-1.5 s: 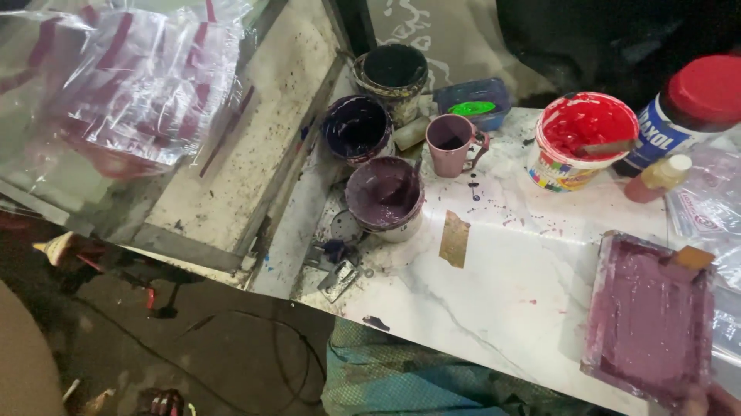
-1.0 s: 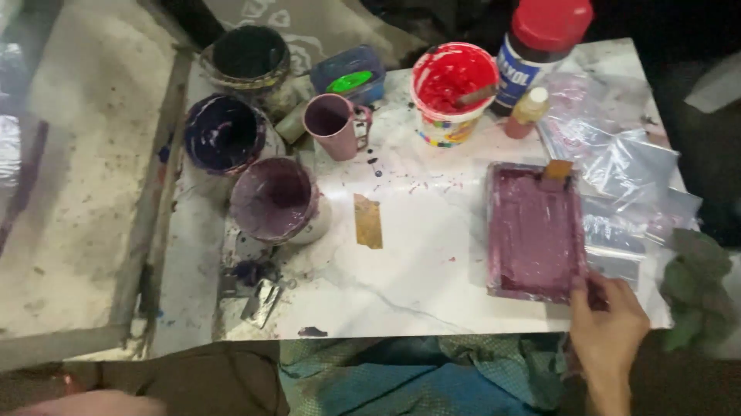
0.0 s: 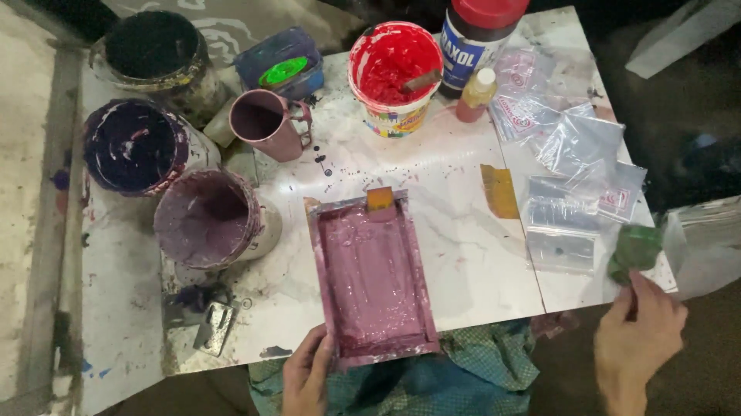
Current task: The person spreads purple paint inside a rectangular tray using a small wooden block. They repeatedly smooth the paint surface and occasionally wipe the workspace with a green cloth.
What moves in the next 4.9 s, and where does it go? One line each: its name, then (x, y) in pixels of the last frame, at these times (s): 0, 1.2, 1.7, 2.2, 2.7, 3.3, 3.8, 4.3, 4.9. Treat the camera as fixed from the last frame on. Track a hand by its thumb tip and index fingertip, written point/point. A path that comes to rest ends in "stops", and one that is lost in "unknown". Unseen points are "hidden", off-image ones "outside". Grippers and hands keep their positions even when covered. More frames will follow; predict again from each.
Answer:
rectangular purple paint tray: (372, 277) (157, 266) (142, 243) (177, 235) stops
green cloth: (636, 252) (420, 264) (387, 217) (413, 205) (364, 217) (330, 200) (467, 203) (416, 301) (409, 279)
left hand: (331, 337)/(344, 334) (129, 368)/(158, 357) (113, 330)/(144, 323) (141, 309)/(168, 312) (107, 315)/(155, 299) outside/(254, 398) (351, 366)/(362, 361) (375, 294)/(368, 262) (376, 270)/(373, 258)
right hand: (626, 288)/(637, 274) (399, 326)/(403, 260) (341, 245)/(369, 180) (363, 211)/(396, 157) (319, 240)/(340, 178) (297, 247)/(306, 181) (424, 200)/(458, 158) (425, 261)/(419, 257) (451, 276)/(449, 274)

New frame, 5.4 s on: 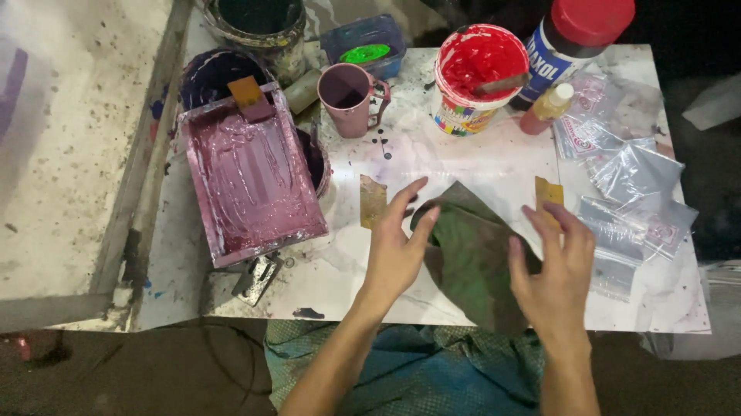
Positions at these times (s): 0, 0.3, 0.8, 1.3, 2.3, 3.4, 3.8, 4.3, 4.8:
green cloth: (475, 257) (488, 247) (426, 196) (482, 192) (497, 277) outside (666, 269) (648, 294) (641, 303)
left hand: (433, 212)/(431, 186) (392, 251)/(397, 233) (358, 252)/(366, 243) (361, 253)/(371, 244) (334, 255)/(338, 246) (342, 250)/(345, 242) stops
right hand: (508, 244)/(518, 215) (436, 262)/(453, 208) (373, 219)/(389, 168) (425, 211)/(441, 162) (441, 293)/(463, 246) outside (651, 291)/(676, 272) (707, 285)/outside (668, 245)/(701, 252)

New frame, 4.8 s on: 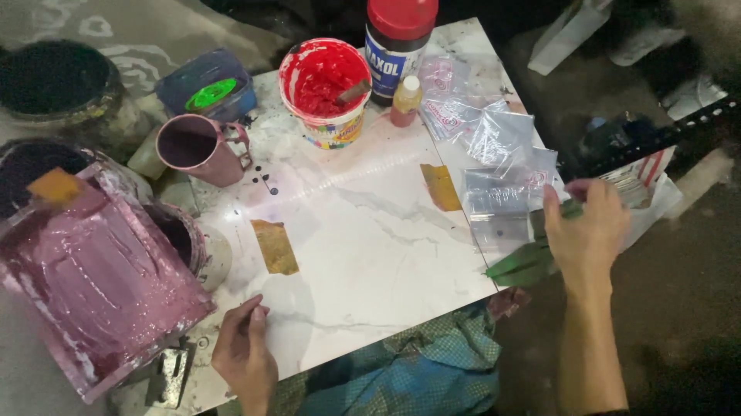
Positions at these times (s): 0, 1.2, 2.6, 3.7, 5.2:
clear plastic sheet: hidden (398, 238) (359, 245) (372, 307) (360, 234)
left hand: (255, 311)/(258, 299) (263, 315)/(266, 301) (341, 299)/(302, 265) (334, 389)/(314, 336) (303, 271)/(276, 244)
right hand: (542, 193)/(567, 191) (426, 250)/(415, 242) (404, 257)/(409, 209) (438, 351)/(422, 302) (404, 241)/(409, 204)

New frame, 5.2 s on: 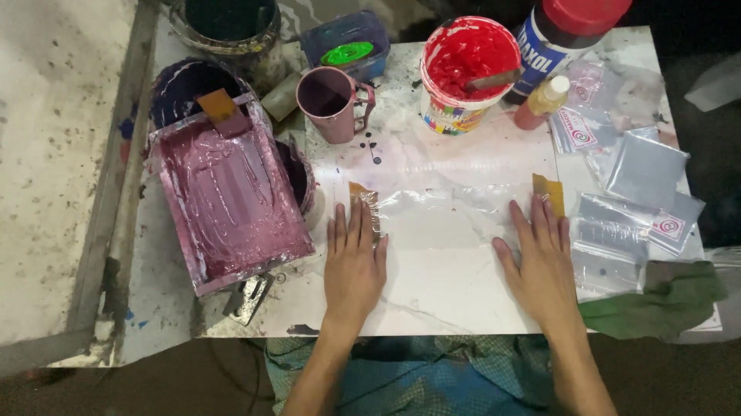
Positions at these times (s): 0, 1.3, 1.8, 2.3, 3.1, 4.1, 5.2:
rectangular purple paint tray: (232, 194) (232, 194) (232, 194) (232, 194) (232, 194) (270, 236) (384, 221)
clear plastic sheet: (452, 222) (447, 219) (445, 217) (445, 216) (452, 218) (441, 222) (420, 215)
left hand: (387, 240)/(368, 207) (385, 240)/(365, 207) (384, 240)/(364, 207) (381, 240)/(368, 209) (167, 318)/(212, 289) (228, 348)/(243, 333) (346, 285)/(360, 283)
right hand: (495, 243)/(511, 207) (492, 243)/(520, 204) (492, 242)/(523, 203) (491, 242)/(521, 206) (500, 241)/(533, 202) (498, 241)/(530, 202) (434, 272)/(436, 248)

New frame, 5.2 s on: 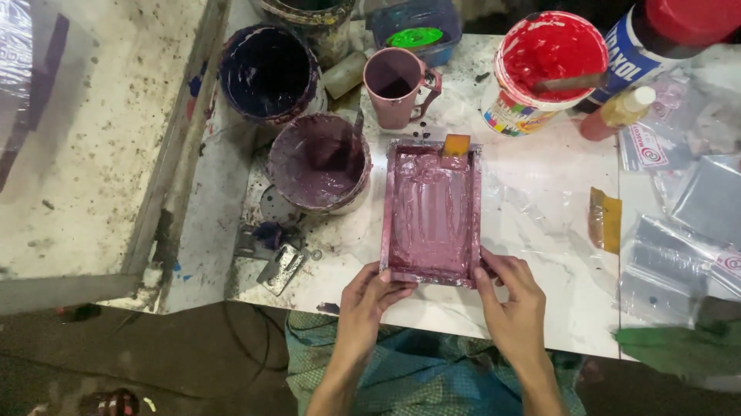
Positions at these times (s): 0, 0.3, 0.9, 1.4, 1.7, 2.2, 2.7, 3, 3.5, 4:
rectangular purple paint tray: (432, 214) (436, 212) (481, 221) (430, 207) (427, 206) stops
small orange-brown wooden block: (455, 150) (455, 150) (455, 150) (455, 150) (455, 150) (455, 150) (455, 150) (455, 150) (437, 169) (416, 176)
left hand: (386, 272)/(398, 273) (390, 269)/(402, 272) (431, 280)/(445, 274) (387, 261)/(401, 264) (386, 266)/(376, 246) (385, 273)/(378, 248) (384, 274)/(366, 247) (434, 278)/(384, 225) stops
right hand: (478, 273)/(481, 249) (481, 272)/(486, 249) (533, 284)/(535, 263) (478, 261)/(479, 240) (474, 263)/(476, 242) (472, 263)/(473, 243) (485, 257)/(492, 232) (464, 167)/(467, 135) (443, 174)/(443, 164) (422, 178)/(417, 170)

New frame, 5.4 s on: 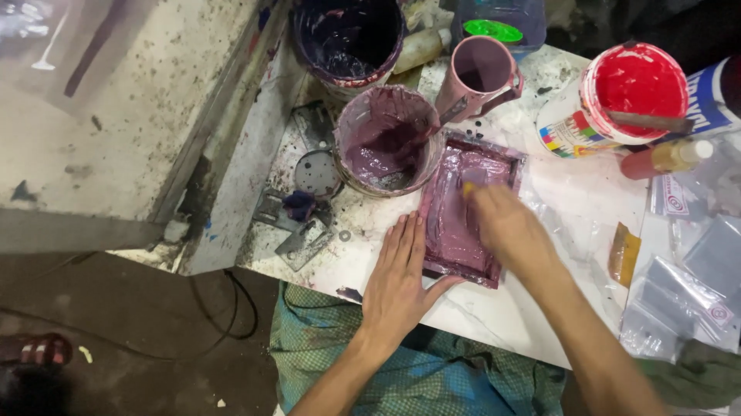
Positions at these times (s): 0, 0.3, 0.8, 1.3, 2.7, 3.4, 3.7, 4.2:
small orange-brown wooden block: (471, 192) (466, 250) (494, 202) (491, 184) (475, 178) (489, 181) (469, 205) (490, 197)
right hand: (477, 207)/(474, 208) (475, 258)/(470, 258) (494, 208)/(495, 207) (495, 189)/(496, 185) (482, 185)/(479, 174) (495, 193)/(495, 184) (476, 214)/(470, 211) (492, 209)/(495, 199)

